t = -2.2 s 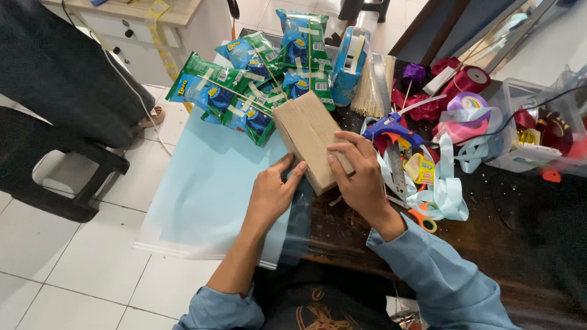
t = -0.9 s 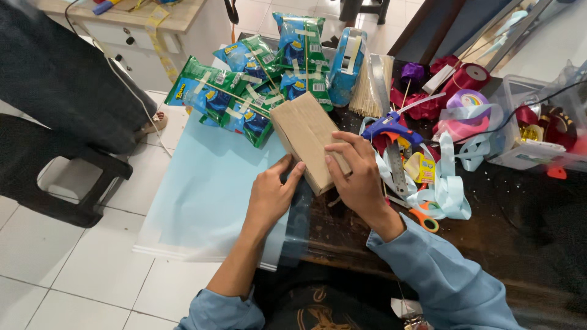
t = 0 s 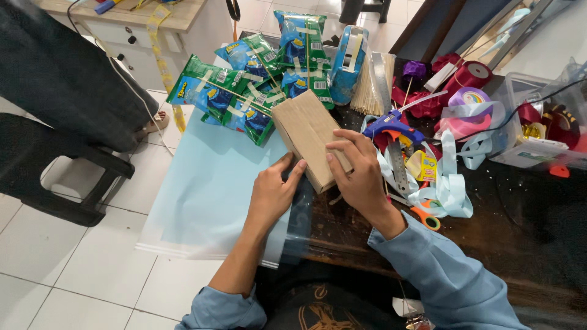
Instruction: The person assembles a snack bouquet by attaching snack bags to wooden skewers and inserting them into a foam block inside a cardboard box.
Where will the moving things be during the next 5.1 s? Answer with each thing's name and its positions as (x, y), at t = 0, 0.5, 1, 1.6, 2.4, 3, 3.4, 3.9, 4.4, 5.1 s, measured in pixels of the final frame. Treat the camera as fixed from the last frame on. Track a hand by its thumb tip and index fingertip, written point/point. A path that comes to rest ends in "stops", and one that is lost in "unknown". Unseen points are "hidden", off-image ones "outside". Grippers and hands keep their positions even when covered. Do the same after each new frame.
left hand: (308, 161)/(299, 155) (309, 161)/(297, 155) (309, 160)/(298, 155) (310, 161)/(300, 155) (309, 161)/(298, 154) (309, 161)/(297, 155) (310, 164)/(295, 156) (347, 178)/(341, 153) (488, 234)/(505, 207) outside
right hand: (329, 153)/(328, 149) (329, 152)/(327, 149) (330, 154)/(328, 149) (329, 153)/(328, 149) (329, 153)/(326, 149) (329, 153)/(327, 148) (327, 156)/(331, 146) (375, 175)/(374, 162) outside outside

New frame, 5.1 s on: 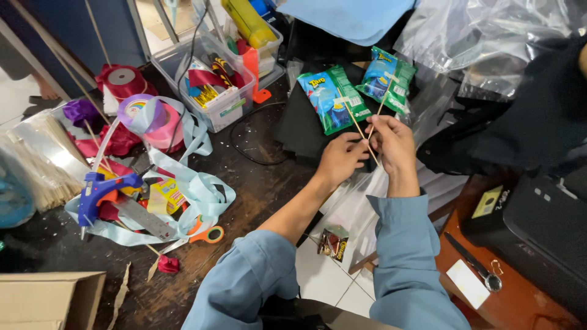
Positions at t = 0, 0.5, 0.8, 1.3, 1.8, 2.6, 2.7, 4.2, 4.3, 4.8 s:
green and blue Taro snack bag on a skewer: (334, 99) (265, 141) (110, 205) outside outside outside outside outside outside outside
green and blue Taro snack bag on a skewer: (387, 80) (287, 84) (42, 156) outside outside outside stops
left hand: (369, 139)/(361, 137) (313, 180)/(306, 171) (167, 249)/(184, 245) outside outside outside outside outside outside outside
right hand: (374, 116)/(369, 117) (314, 144)/(310, 146) (184, 213)/(185, 218) (47, 251)/(52, 255) (75, 255)/(86, 244) outside (32, 306)/(41, 319) (37, 276)/(53, 289) (34, 277)/(51, 291) (32, 268)/(45, 279)

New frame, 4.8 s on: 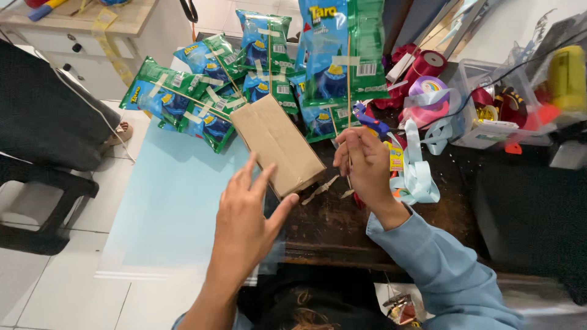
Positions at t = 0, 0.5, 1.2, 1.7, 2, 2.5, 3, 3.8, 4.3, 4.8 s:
green and blue Taro snack bag on a skewer: (344, 48) (316, 56) (285, 43) (284, 47) (287, 48) (298, 54) (292, 50) (294, 50) (293, 51) (287, 55)
green and blue Taro snack bag on a skewer: (325, 114) (325, 114) (325, 114) (325, 114) (325, 114) (325, 114) (328, 105) (475, 69) (393, 66) (389, 76)
left hand: (294, 198)/(274, 167) (346, 123)/(351, 116) (312, 100)/(319, 97) (309, 102)/(316, 98) (310, 102)/(317, 97) (314, 101)/(320, 96) (312, 101)/(318, 96) (315, 102)/(319, 97) (315, 104)/(320, 100) (313, 105)/(318, 104)
right hand: (350, 132)/(337, 142) (351, 131)/(336, 144) (375, 72)/(373, 70) (353, 85)/(349, 84) (357, 93)/(357, 87) (350, 182)/(356, 179) (337, 162)/(336, 157) (452, 131)/(449, 133) (401, 132)/(404, 131) (341, 105)/(338, 105)

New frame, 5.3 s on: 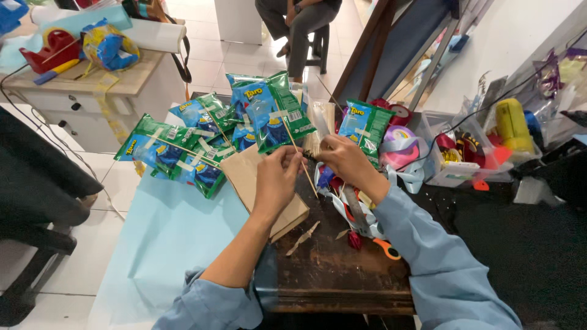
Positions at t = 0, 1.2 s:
bare wooden skewer: (314, 157) (319, 176)
left hand: (300, 155)/(304, 151) (311, 159)/(310, 146)
right hand: (320, 159)/(321, 162) (311, 151)/(314, 150)

